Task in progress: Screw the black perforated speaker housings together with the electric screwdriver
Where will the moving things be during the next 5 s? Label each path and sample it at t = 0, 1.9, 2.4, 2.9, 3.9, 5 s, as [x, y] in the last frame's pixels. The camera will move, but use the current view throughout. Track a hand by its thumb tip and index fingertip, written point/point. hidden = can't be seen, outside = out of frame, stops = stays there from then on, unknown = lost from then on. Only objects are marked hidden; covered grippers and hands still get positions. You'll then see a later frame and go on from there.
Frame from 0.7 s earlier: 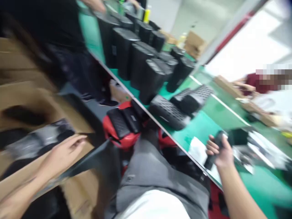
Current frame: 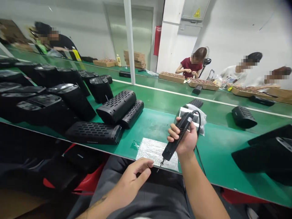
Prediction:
black electric screwdriver: [177, 136] hidden hidden hidden [189, 135] [189, 137]
black perforated speaker housing: [117, 106] [157, 147] stops
left hand: [150, 168]/[153, 165] [148, 155]/[155, 136] [149, 155]/[154, 137] stops

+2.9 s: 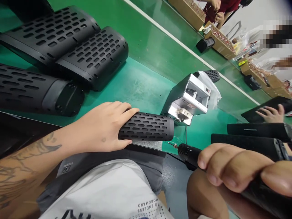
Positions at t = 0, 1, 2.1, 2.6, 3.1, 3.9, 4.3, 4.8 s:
black electric screwdriver: hidden [218, 160] [226, 176] [241, 113] [234, 122] hidden [170, 187] [238, 163]
left hand: [129, 137]/[137, 114] [129, 139]/[137, 115] [129, 137]/[136, 114] [126, 137]/[132, 112] [121, 140]/[116, 106] [123, 141]/[116, 107] [124, 142]/[116, 107] [123, 142]/[115, 111]

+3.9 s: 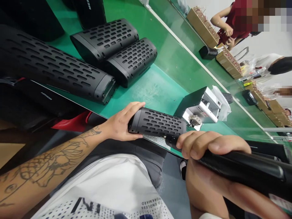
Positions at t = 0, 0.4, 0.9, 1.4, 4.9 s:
black electric screwdriver: [228, 164] [215, 156] [258, 151] [243, 128] hidden
left hand: [141, 134]/[144, 104] [141, 135]/[146, 103] [140, 135]/[144, 106] [140, 135]/[142, 106] [115, 131]/[116, 108]
right hand: [257, 170]/[214, 152] [241, 193]/[202, 153] outside/[260, 135] [265, 129]/[235, 119] unknown

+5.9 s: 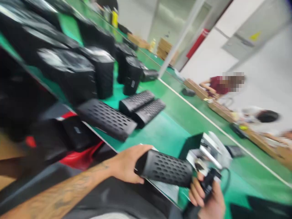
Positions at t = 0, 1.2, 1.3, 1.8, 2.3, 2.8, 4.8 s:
black electric screwdriver: [204, 192] [245, 175] [244, 177] [282, 208] outside outside hidden
black perforated speaker housing: [164, 168] [161, 185] [160, 187] [161, 173] [159, 162] [160, 161] [169, 171]
right hand: [217, 184]/[202, 183] [256, 175]/[235, 166] [255, 177]/[235, 168] outside/[265, 192] outside outside/[244, 216] unknown

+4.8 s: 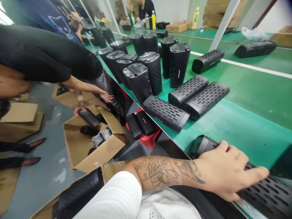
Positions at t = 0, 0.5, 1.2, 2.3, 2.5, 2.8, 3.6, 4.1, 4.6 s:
black perforated speaker housing: [242, 176] [223, 160] [224, 162] [233, 169] [234, 169] [229, 166] [232, 167] [226, 164] [226, 166]
left hand: [238, 193]/[261, 169] [231, 187]/[251, 157] [219, 173]/[229, 150] [224, 180]/[227, 153] [223, 179]/[226, 154] [221, 176]/[228, 153] [205, 168]/[217, 140] [208, 171]/[220, 144] [210, 186]/[221, 144]

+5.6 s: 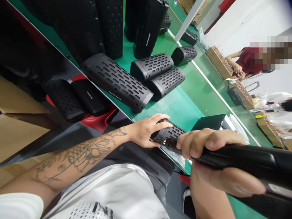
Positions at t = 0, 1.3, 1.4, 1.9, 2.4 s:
black electric screwdriver: [224, 158] [266, 165] [267, 165] hidden hidden
black perforated speaker housing: [170, 136] [167, 116] [188, 94] [208, 92] [207, 93]
black perforated speaker housing: [184, 55] [184, 55] [184, 55] [184, 55] [191, 58]
left hand: [159, 145]/[173, 127] [167, 117]/[155, 96] [194, 94]/[174, 80] [211, 98]/[208, 90] [196, 60]/[192, 56]

